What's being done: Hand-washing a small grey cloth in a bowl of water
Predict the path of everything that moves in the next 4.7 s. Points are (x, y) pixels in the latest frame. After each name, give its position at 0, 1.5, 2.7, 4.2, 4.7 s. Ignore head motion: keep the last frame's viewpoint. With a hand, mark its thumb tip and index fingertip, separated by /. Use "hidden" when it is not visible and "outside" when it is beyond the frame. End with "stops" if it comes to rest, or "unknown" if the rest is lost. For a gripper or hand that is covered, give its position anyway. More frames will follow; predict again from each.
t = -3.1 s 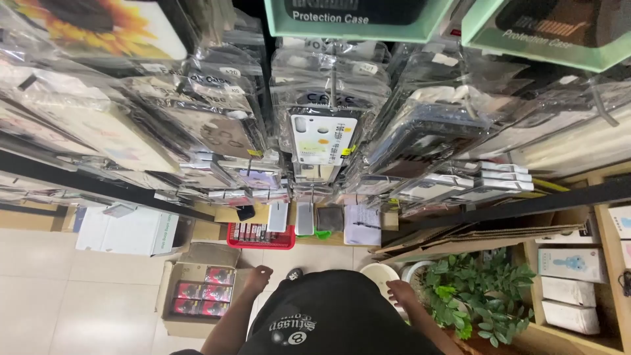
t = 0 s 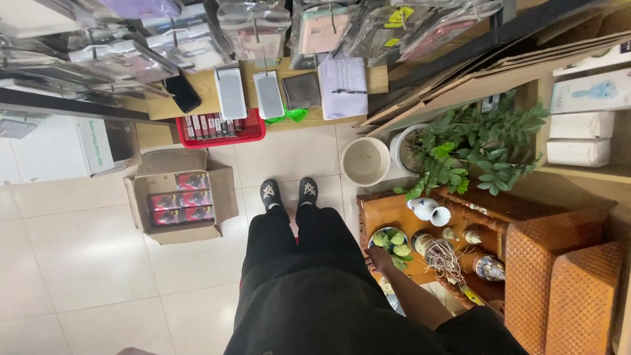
small grey cloth: (302, 91) (302, 91) (302, 91) (293, 187) (373, 191)
left hand: outside/(202, 347) (237, 256)/(239, 266) (263, 242)/(256, 243) (282, 172)/(297, 164) (279, 178)/(284, 175)
right hand: (365, 249)/(367, 251) (352, 235)/(349, 246) (321, 229)/(331, 231) (283, 190)/(288, 195) (381, 189)/(382, 191)

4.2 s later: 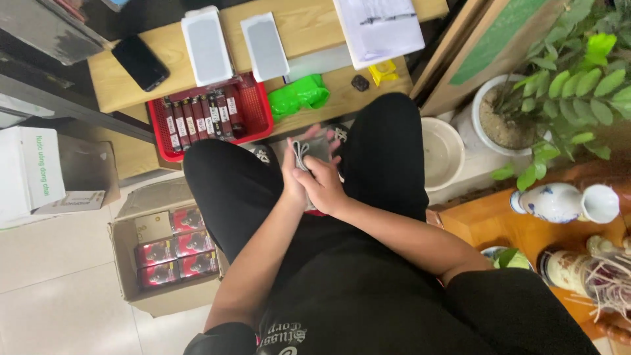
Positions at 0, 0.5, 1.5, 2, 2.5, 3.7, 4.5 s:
small grey cloth: (314, 158) (468, 149) (423, 144) stops
cream plastic bowl: (437, 154) (437, 154) (429, 149) (426, 156) (442, 150) (322, 124) (304, 153)
left hand: (287, 130)/(315, 119) (288, 154)/(296, 149) (318, 155)/(321, 152) (314, 159)/(317, 154) (297, 161)/(289, 170) (235, 188)/(218, 169) (268, 148)/(247, 121)
right hand: (295, 166)/(307, 176) (480, 146)/(484, 149) (427, 181)/(433, 192) (416, 186)/(418, 191) (446, 186)/(451, 186) (371, 160)/(377, 146) (345, 196)/(353, 200)

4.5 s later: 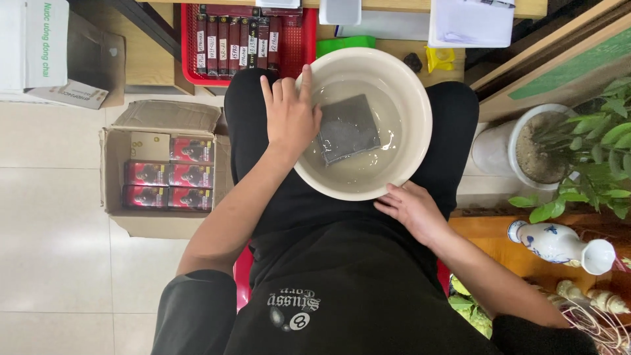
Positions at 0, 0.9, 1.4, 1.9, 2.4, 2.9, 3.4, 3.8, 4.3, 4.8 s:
small grey cloth: (348, 129) (357, 117) (357, 125) (353, 131) (352, 125) (354, 128) (349, 134) (356, 133) (353, 131) (358, 127)
left hand: (316, 106)/(306, 69) (326, 137)/(318, 127) (340, 120)/(330, 123) (340, 99)/(350, 106) (332, 92)/(339, 101) (334, 108)/(327, 107) (344, 92)/(350, 110) (352, 100)/(355, 116) (346, 110)/(319, 103) (350, 99)/(353, 110)
right hand: (387, 183)/(391, 189) (351, 127)/(350, 119) (366, 105)/(365, 113) (347, 106)/(343, 123) (346, 109)/(344, 127) (365, 98)/(368, 111) (354, 104)/(341, 119) (360, 97)/(348, 108) (356, 115)/(370, 109) (368, 91)/(358, 101)

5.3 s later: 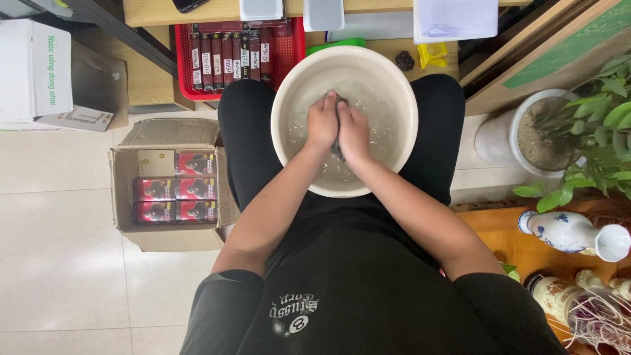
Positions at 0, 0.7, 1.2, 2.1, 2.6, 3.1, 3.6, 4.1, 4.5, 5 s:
left hand: (336, 94)/(342, 112) (340, 106)/(348, 118) (319, 118)/(311, 106) (336, 100)/(348, 115) (334, 103)/(311, 95) (331, 112)/(328, 112) (343, 102)/(352, 114) (338, 100)/(348, 112) (327, 111)/(316, 98) (320, 123)/(312, 116)
right hand: (340, 105)/(332, 116) (343, 98)/(338, 109) (360, 117)/(363, 108) (343, 89)/(341, 106) (354, 96)/(360, 109) (351, 106)/(357, 111) (347, 91)/(345, 105) (342, 101)/(342, 116) (354, 106)/(366, 106) (355, 107)/(363, 104)

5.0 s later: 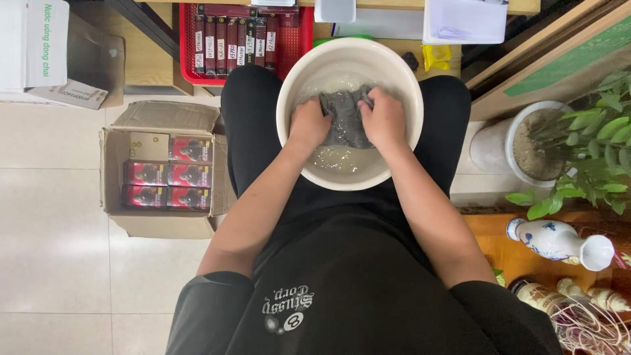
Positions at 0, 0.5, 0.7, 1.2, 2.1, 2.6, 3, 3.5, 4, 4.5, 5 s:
small grey cloth: (345, 117) (370, 102) (355, 107) (342, 113) (332, 116) (343, 121) (337, 113) (344, 116) (346, 119) (348, 126) (345, 129)
left hand: (325, 116)/(318, 108) (332, 109)/(328, 109) (330, 102)/(334, 109) (341, 89)/(327, 91) (331, 87)/(333, 98) (341, 96)/(347, 107) (331, 86)/(320, 87) (323, 118)/(317, 110) (333, 107)/(332, 107) (344, 95)/(354, 107) (341, 95)/(351, 109)
right hand: (362, 103)/(370, 101) (394, 61)/(401, 74) (358, 82)/(362, 85) (359, 107)/(362, 93) (337, 100)/(341, 115) (347, 91)/(349, 105) (352, 102)/(359, 108) (355, 120)/(372, 105) (369, 89)/(367, 100) (350, 86)/(346, 106) (346, 90)/(340, 103)

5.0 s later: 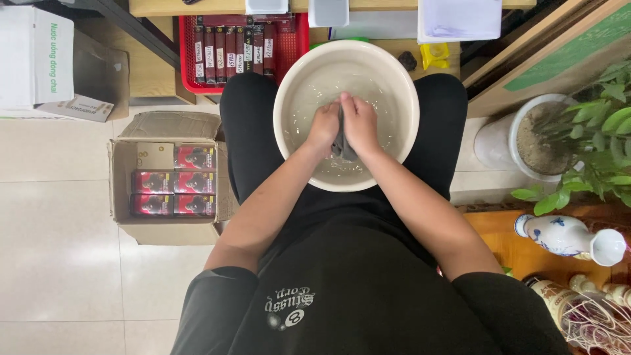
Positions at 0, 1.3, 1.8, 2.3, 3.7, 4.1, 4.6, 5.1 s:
small grey cloth: (342, 130) (335, 123) (334, 127) (338, 114) (340, 122) (341, 115) (345, 120) (341, 127)
left hand: (337, 97)/(348, 110) (333, 87)/(342, 103) (331, 84)/(333, 97) (329, 102)/(323, 105) (338, 91)/(345, 105) (329, 106)/(321, 108) (344, 97)/(339, 107) (335, 89)/(348, 102)
right hand: (341, 91)/(336, 104) (338, 104)/(334, 121) (334, 108)/(335, 122) (352, 106)/(358, 109) (344, 99)/(338, 110) (356, 109)/(364, 112) (361, 84)/(358, 97) (343, 88)/(340, 106)

